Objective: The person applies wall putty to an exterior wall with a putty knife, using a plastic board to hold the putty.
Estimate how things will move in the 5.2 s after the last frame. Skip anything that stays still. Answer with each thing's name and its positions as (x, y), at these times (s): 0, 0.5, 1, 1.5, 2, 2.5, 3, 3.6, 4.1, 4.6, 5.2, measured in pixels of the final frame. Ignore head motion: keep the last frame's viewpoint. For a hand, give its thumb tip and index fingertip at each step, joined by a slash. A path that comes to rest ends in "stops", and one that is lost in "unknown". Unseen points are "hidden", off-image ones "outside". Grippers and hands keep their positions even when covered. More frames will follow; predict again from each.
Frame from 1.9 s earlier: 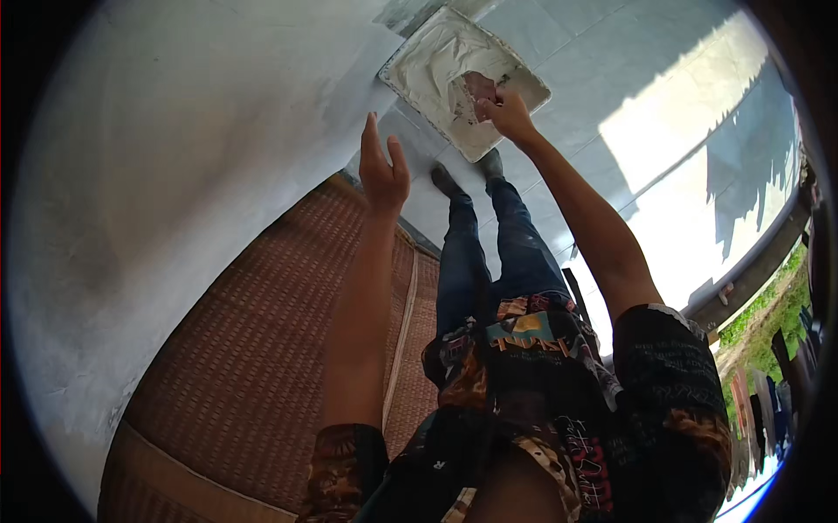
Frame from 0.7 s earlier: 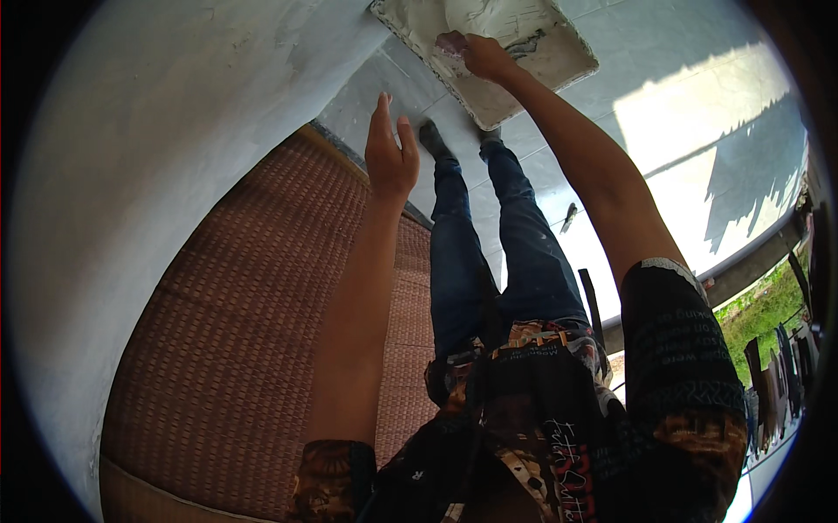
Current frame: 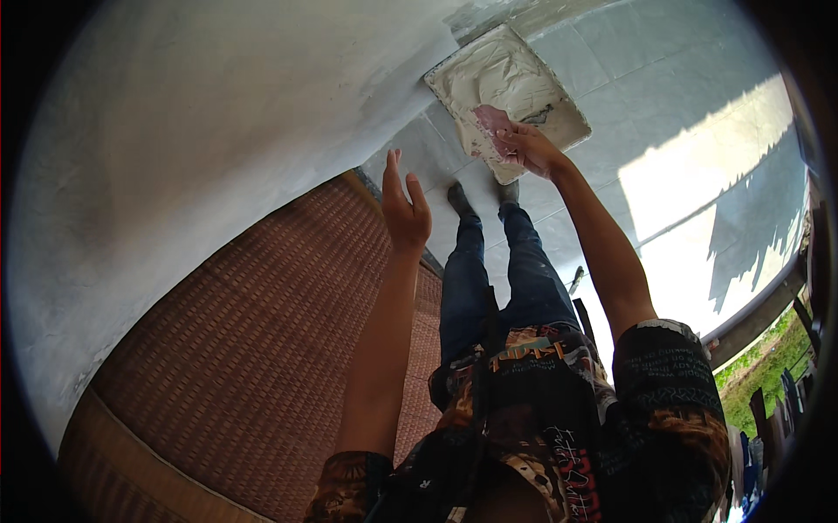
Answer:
pink plastic putty scraper: (491, 127) (403, 103) (175, 111) hidden hidden hidden hidden hidden hidden hidden hidden
left hand: (410, 175)/(392, 150) (264, 198)/(212, 176) (92, 304)/(55, 296) unknown
right hand: (498, 131)/(488, 128) (431, 109)/(409, 85) (198, 135)/(175, 82) unknown

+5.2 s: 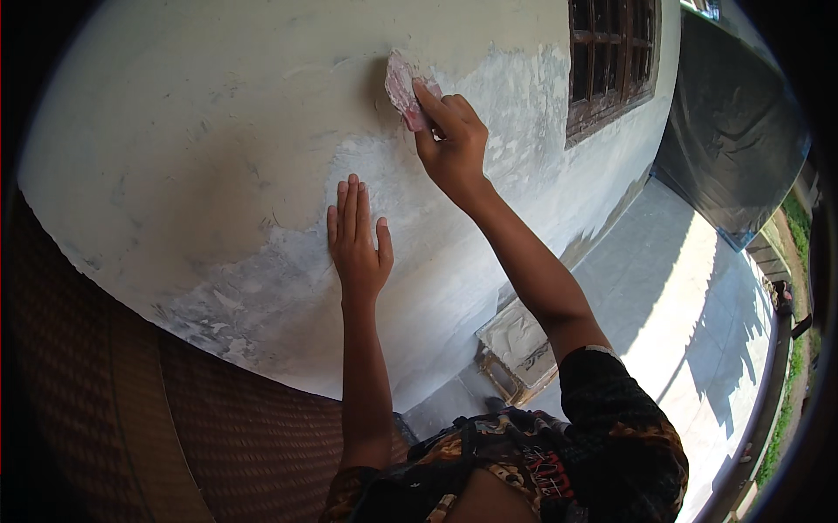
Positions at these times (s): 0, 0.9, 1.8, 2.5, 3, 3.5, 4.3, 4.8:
pink plastic putty scraper: (410, 89) (407, 142) (424, 160) (414, 104) (411, 107) (437, 97) (407, 191) (414, 139)
right hand: (418, 122)/(413, 84) (423, 166)/(412, 132) (439, 180)/(425, 149) (431, 139)/(416, 104) (425, 143)/(413, 106) (446, 133)/(438, 97) (420, 209)/(407, 175) (430, 162)/(416, 131)

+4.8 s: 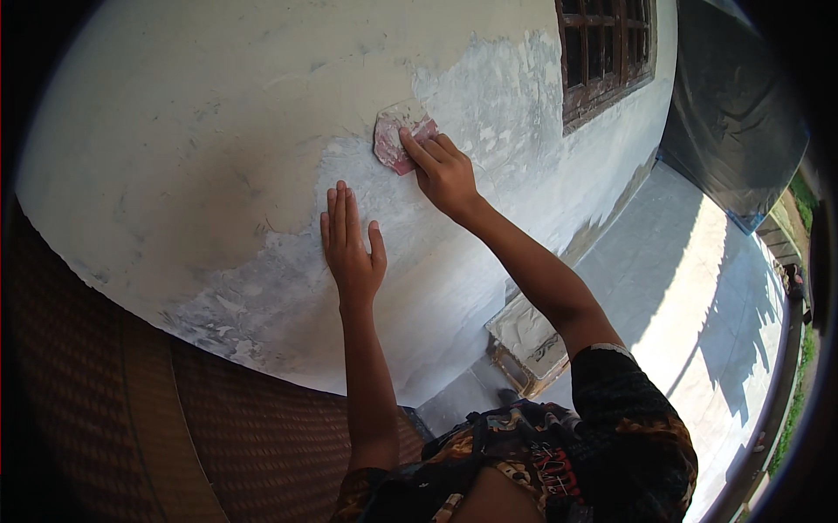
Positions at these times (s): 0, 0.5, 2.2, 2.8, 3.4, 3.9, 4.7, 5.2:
pink plastic putty scraper: (403, 136) (410, 118) (492, 266) (545, 338) (517, 346) (511, 350) (528, 343) (510, 347)
right hand: (423, 157)/(404, 128) (426, 147)/(413, 114) (500, 275)/(493, 280) (546, 340)/(545, 343) (521, 350)/(519, 348) (516, 352)/(513, 349) (530, 348)/(532, 345) (514, 349)/(514, 347)

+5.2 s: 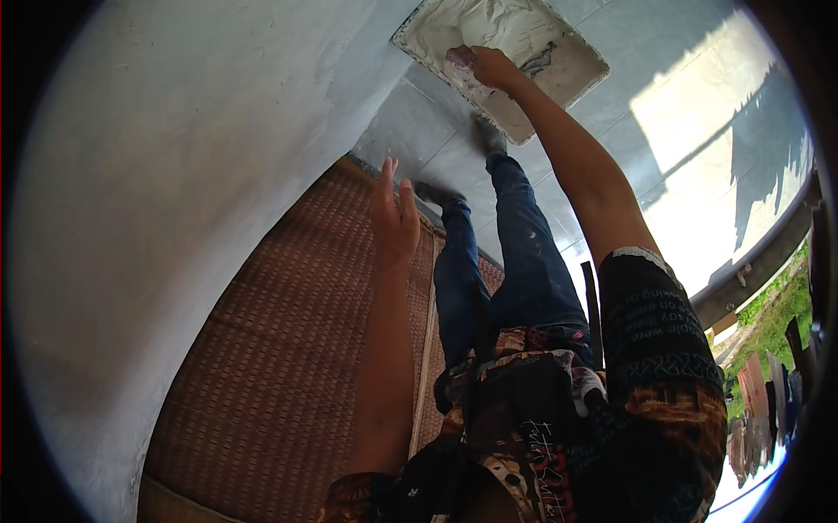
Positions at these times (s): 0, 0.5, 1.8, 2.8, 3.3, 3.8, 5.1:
pink plastic putty scraper: (460, 58) (484, 57) hidden hidden hidden hidden hidden
left hand: (405, 181)/(388, 158) (386, 176)/(363, 143) unknown
right hand: (468, 62)/(468, 56) (496, 61)/(479, 55) unknown

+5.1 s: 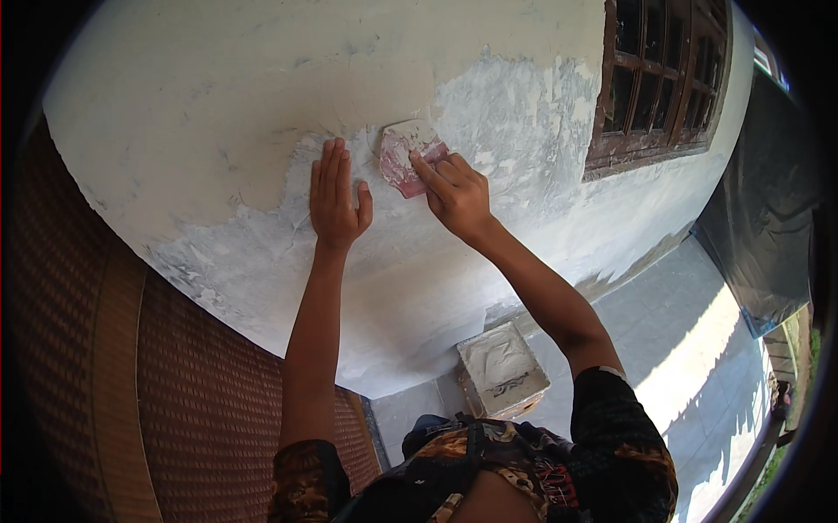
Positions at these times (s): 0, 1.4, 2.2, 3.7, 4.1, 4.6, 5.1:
pink plastic putty scraper: (411, 156) (428, 155) (438, 117) (428, 126) (442, 124) (442, 125) (430, 122)
right hand: (432, 177)/(411, 154) (443, 181)/(426, 153) (452, 151)/(441, 114) (447, 151)/(425, 122) (458, 153)/(443, 121) (450, 156)/(441, 120) (446, 151)/(430, 118)

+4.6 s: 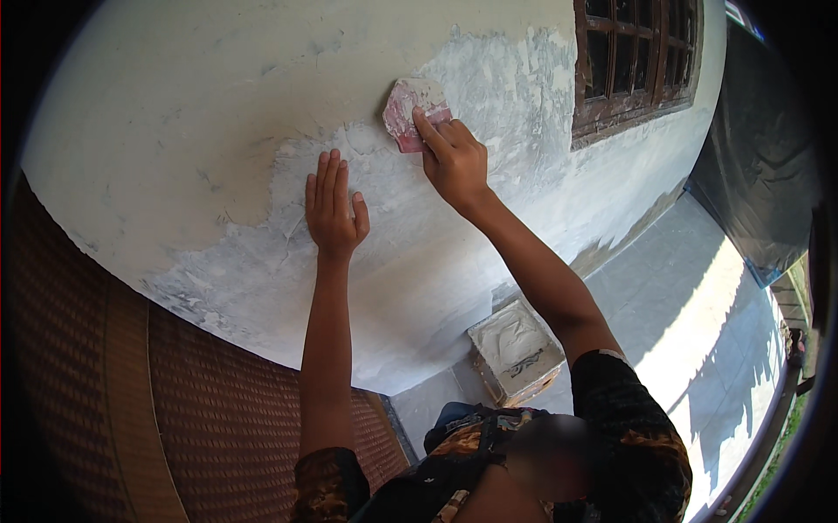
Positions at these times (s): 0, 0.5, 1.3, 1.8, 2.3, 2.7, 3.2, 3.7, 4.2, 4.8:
pink plastic putty scraper: (416, 114) (404, 113) (410, 165) (424, 151) (401, 155) (400, 174) (398, 172) (389, 174) (403, 178) (404, 129)
right hand: (430, 144)/(415, 109) (425, 140)/(403, 109) (429, 184)/(407, 161) (447, 173)/(423, 148) (420, 180)/(398, 152) (419, 185)/(398, 157) (417, 185)/(394, 158) (415, 186)/(390, 158) (423, 190)/(403, 157) (420, 163)/(404, 122)

